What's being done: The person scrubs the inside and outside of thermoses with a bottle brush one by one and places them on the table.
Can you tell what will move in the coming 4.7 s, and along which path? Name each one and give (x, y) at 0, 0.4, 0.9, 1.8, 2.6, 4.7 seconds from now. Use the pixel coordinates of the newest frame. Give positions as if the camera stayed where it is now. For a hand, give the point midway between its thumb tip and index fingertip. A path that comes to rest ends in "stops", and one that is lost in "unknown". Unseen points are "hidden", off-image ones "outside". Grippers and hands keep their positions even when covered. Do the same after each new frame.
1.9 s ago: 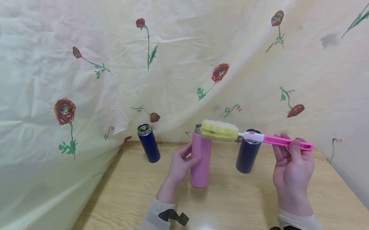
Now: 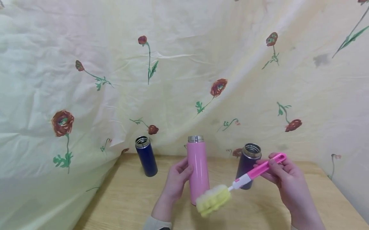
pink thermos: (198, 171) (203, 178) (209, 182) (200, 174) (198, 170) (206, 174)
pink-handled bottle brush with yellow sponge: (242, 181) (251, 160) (255, 153) (245, 161) (243, 171) (254, 153)
left hand: (201, 160) (206, 165) (212, 169) (203, 161) (200, 159) (208, 164)
right hand: (276, 160) (294, 154) (301, 154) (285, 154) (279, 156) (297, 154)

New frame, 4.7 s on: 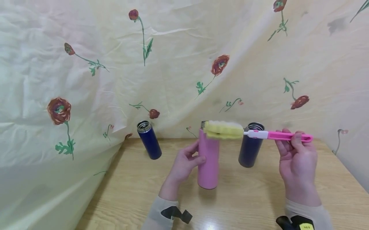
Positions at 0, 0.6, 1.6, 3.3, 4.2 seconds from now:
pink thermos: (209, 157) (202, 151) (207, 157) (201, 151) (206, 155)
pink-handled bottle brush with yellow sponge: (258, 135) (247, 158) (257, 136) (245, 152) (253, 138)
left hand: (211, 147) (203, 142) (208, 147) (203, 141) (207, 143)
right hand: (303, 134) (284, 138) (303, 133) (284, 137) (297, 133)

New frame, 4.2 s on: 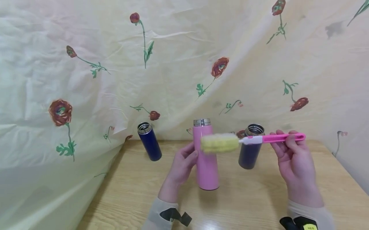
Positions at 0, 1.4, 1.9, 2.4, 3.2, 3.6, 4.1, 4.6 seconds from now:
pink thermos: (206, 156) (205, 156) (199, 152) (207, 159) (211, 160) (210, 160) (204, 151) (200, 152)
pink-handled bottle brush with yellow sponge: (253, 140) hidden (247, 161) (256, 140) (263, 134) (258, 140) (251, 149) (248, 163)

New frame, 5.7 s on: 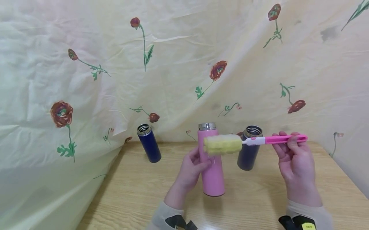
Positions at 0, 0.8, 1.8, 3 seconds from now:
pink thermos: (212, 162) (211, 163) (199, 156) (193, 143)
pink-handled bottle brush with yellow sponge: (255, 141) (256, 138) (246, 151) (239, 171)
left hand: (216, 152) (213, 151) (204, 146) (193, 134)
right hand: (298, 135) (300, 136) (284, 139) (278, 158)

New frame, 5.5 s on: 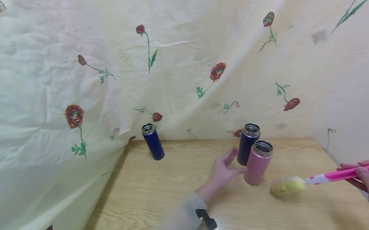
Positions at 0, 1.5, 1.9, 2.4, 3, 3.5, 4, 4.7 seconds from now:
pink-handled bottle brush with yellow sponge: (320, 179) (223, 142) (187, 114) (164, 109) (148, 113) (151, 115) (151, 120) (161, 123)
left hand: (246, 157) (155, 139) (158, 141) (158, 143) (158, 143) (159, 143) (159, 143) (165, 143)
right hand: (362, 165) (263, 134) (219, 102) (178, 90) (149, 97) (153, 102) (152, 112) (165, 117)

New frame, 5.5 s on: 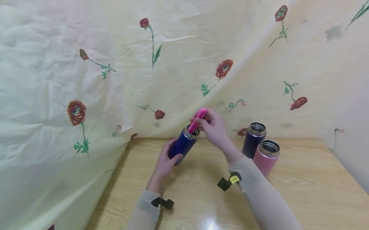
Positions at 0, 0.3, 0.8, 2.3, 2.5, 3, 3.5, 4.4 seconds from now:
pink-handled bottle brush with yellow sponge: (194, 126) (194, 128) (201, 133) (213, 137) (215, 138) (226, 146) (236, 150) (220, 155)
blue thermos: (183, 144) (184, 145) (189, 149) (193, 153) (194, 154) (196, 156) (199, 158) (199, 159)
left hand: (186, 146) (188, 148) (193, 152) (197, 155) (198, 156) (200, 159) (202, 161) (203, 162)
right hand: (201, 118) (201, 121) (209, 127) (224, 128) (228, 129) (251, 133) (268, 139) (233, 154)

